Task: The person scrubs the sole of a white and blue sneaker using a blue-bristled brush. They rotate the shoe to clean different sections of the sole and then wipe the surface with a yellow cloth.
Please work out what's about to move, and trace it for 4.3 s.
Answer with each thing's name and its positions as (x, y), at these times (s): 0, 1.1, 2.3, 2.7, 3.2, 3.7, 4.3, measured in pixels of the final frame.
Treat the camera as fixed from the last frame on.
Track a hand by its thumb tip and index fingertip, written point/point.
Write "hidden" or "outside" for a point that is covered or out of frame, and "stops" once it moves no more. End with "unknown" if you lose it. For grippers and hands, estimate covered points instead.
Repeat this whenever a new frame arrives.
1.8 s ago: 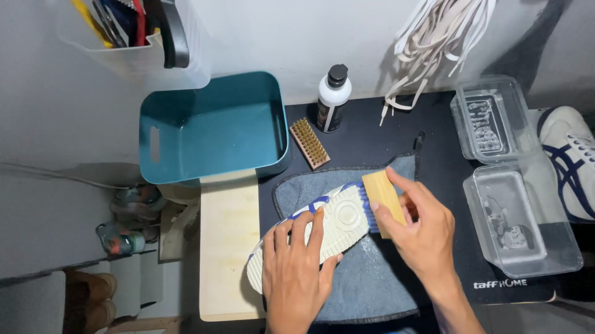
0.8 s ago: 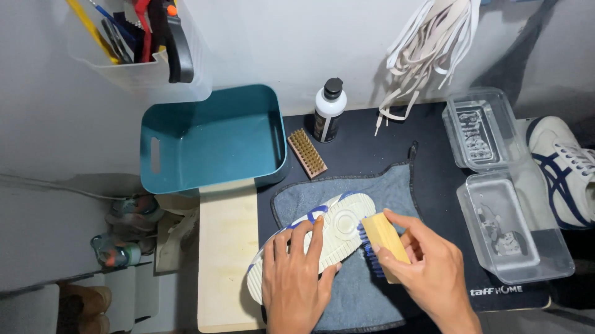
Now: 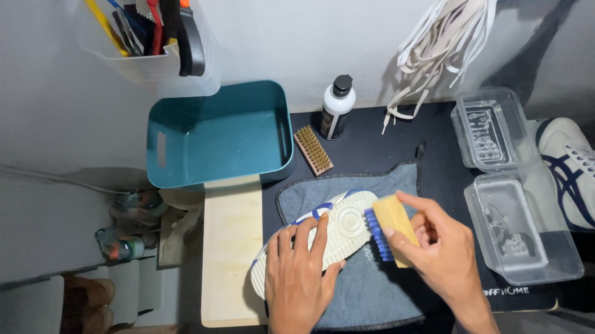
white and blue sneaker: (316, 239) (317, 242) (334, 239) (337, 233) (337, 234) (375, 219) (350, 201)
wooden brush with blue bristles: (390, 231) (391, 244) (436, 251) (415, 273) (367, 322) (354, 307) (402, 268)
left hand: (341, 263)/(323, 218) (344, 265)/(326, 221) (304, 270)/(275, 242) (311, 248)/(302, 227) (309, 233)/(309, 211) (333, 184)/(357, 184) (324, 285)/(285, 232)
right hand: (392, 234)/(398, 200) (389, 246)/(407, 216) (455, 252)/(433, 219) (431, 274)/(409, 239) (382, 320)/(363, 291) (369, 311)/(353, 283) (416, 271)/(406, 241)

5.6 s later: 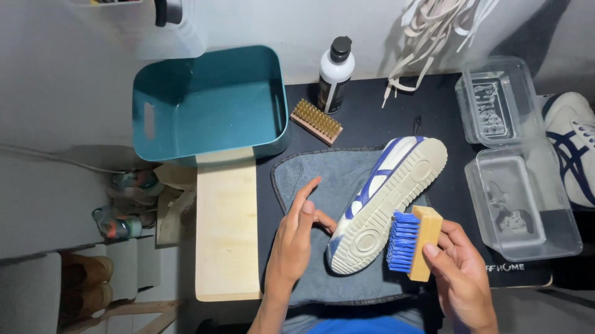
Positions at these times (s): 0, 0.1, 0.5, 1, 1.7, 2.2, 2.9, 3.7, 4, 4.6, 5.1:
white and blue sneaker: (387, 202) (389, 203) (363, 190) (363, 190) (363, 190) (363, 190) (363, 190) (365, 191) (372, 192) (372, 176) (372, 173)
wooden brush with blue bristles: (414, 243) (413, 244) (396, 244) (388, 253) (380, 257) (388, 250) (381, 253) (387, 252) (392, 254) (391, 240) (374, 221)
blue-gray towel: (346, 212) (346, 212) (346, 212) (359, 220) (360, 229) (356, 226) (357, 226) (339, 222) stops
left hand: (310, 201)/(322, 178) (313, 206)/(320, 177) (296, 222)/(268, 193) (300, 219)/(302, 198) (301, 261)/(309, 246) (333, 281)/(298, 214) (308, 282)/(301, 256) (294, 240)/(313, 209) (314, 180)/(339, 163) (349, 163)/(356, 143) (347, 162)/(351, 135)
right hand: (428, 245)/(421, 219) (426, 247)/(419, 217) (408, 247)/(405, 220) (397, 260)/(392, 227) (391, 263)/(384, 232) (398, 254)/(395, 226) (390, 258)/(388, 227) (396, 257)/(394, 227) (402, 259)/(400, 229) (403, 246)/(396, 210) (361, 223)/(385, 196)

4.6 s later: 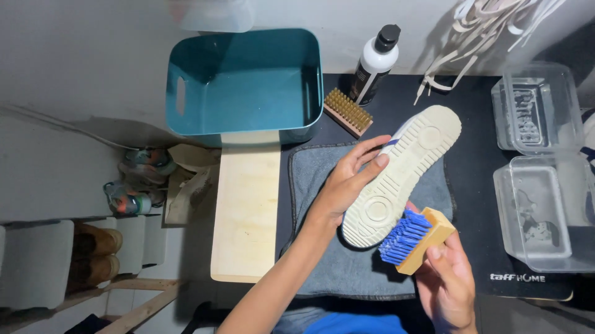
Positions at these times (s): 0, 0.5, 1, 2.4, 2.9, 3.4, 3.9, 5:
wooden brush with blue bristles: (418, 240) (405, 219) (430, 233) (393, 262) (408, 246) (433, 226) (399, 260) (406, 244)
left hand: (387, 159)/(391, 140) (385, 157)/(387, 131) (392, 162)/(387, 133) (395, 164)/(398, 142) (394, 168)/(396, 147) stops
right hand: (432, 247)/(425, 211) (390, 221)/(418, 195) (428, 229)/(460, 206) (390, 259)/(415, 239) (406, 245)/(438, 228) (433, 220)/(468, 205) (397, 259)/(420, 234) (402, 242)/(431, 216)

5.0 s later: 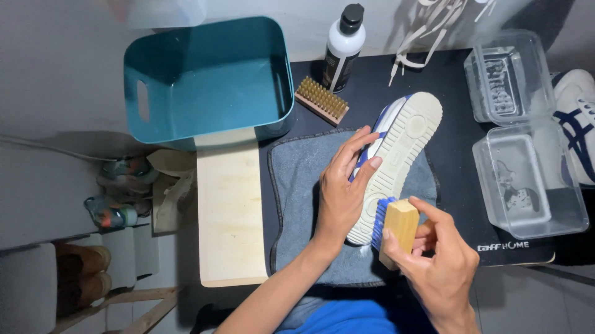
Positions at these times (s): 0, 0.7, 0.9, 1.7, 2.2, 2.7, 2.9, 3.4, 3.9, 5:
wooden brush with blue bristles: (395, 231) (399, 224) (393, 240) (394, 250) (405, 223) (420, 227) (408, 221) (422, 217) (406, 245) (419, 202)
left hand: (376, 160)/(377, 137) (376, 157)/(377, 136) (380, 159)/(380, 137) (381, 160)/(380, 140) (382, 159)/(383, 141) (381, 161)/(383, 142) (379, 161)/(380, 141) (380, 161)/(382, 143) (395, 173)/(383, 139) (390, 168)/(374, 133)
right hand: (391, 230)/(417, 201) (395, 218)/(417, 194) (393, 236)/(415, 214) (392, 246)/(405, 225) (402, 215)/(419, 198) (419, 218)/(432, 194) (407, 212)/(422, 193) (421, 209)/(432, 184) (400, 241)/(408, 218) (415, 193)/(428, 170)

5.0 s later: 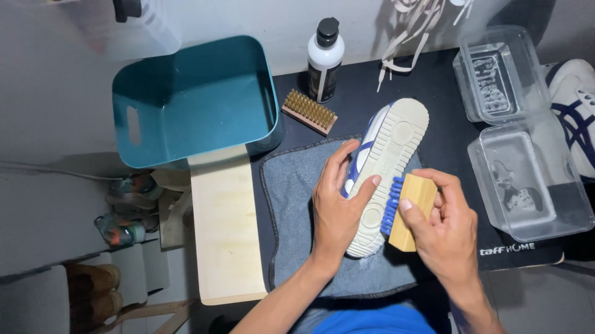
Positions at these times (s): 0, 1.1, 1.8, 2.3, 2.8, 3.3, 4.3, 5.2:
white and blue sneaker: (385, 174) (388, 174) (383, 176) (367, 181) (363, 174) (365, 176) (369, 175) (376, 188)
wooden brush with blue bristles: (409, 211) (409, 222) (407, 226) (458, 227) (524, 228) (558, 200) (559, 198) (520, 194)
left hand: (375, 178)/(357, 144) (381, 178)/(369, 143) (447, 77)/(439, 113) (369, 61)/(401, 90) (366, 71)/(398, 86) (363, 72)/(395, 92) (362, 72)/(395, 91) (373, 78)/(400, 97)
right hand: (404, 202)/(416, 177) (407, 215)/(415, 192) (404, 224)/(409, 196) (465, 225)/(482, 189) (531, 225)/(570, 193) (550, 194)/(583, 170) (552, 192)/(589, 162) (536, 184)/(566, 163)

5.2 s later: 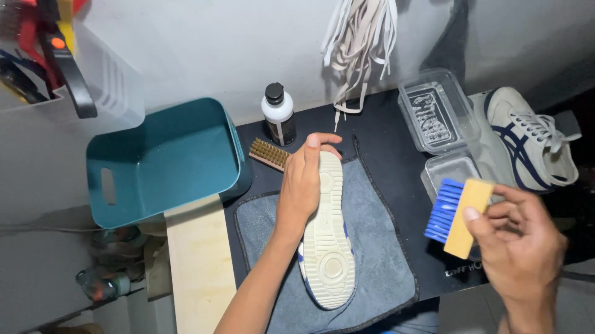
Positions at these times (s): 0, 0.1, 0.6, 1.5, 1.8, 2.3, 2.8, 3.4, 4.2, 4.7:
wooden brush with blue bristles: (459, 216) (407, 207) (343, 185) (353, 186) (349, 241) (363, 198) (354, 265) (349, 212) (355, 238) (364, 294)
left hand: (308, 135)/(341, 143) (305, 134)/(339, 144) (309, 134)/(336, 137) (326, 139)/(336, 143) (323, 139)/(336, 143) (330, 142)/(340, 145) (332, 143)/(341, 143) (324, 142)/(340, 141) (323, 145)/(337, 147) (327, 149)/(338, 143)
right hand: (469, 207)/(492, 185) (416, 202)/(433, 182) (335, 184)/(344, 153) (349, 179)/(355, 156) (340, 238)/(342, 213) (358, 188)/(365, 167) (347, 262)/(349, 236) (342, 206)/(348, 183) (347, 234)/(355, 207) (355, 292)/(355, 264)

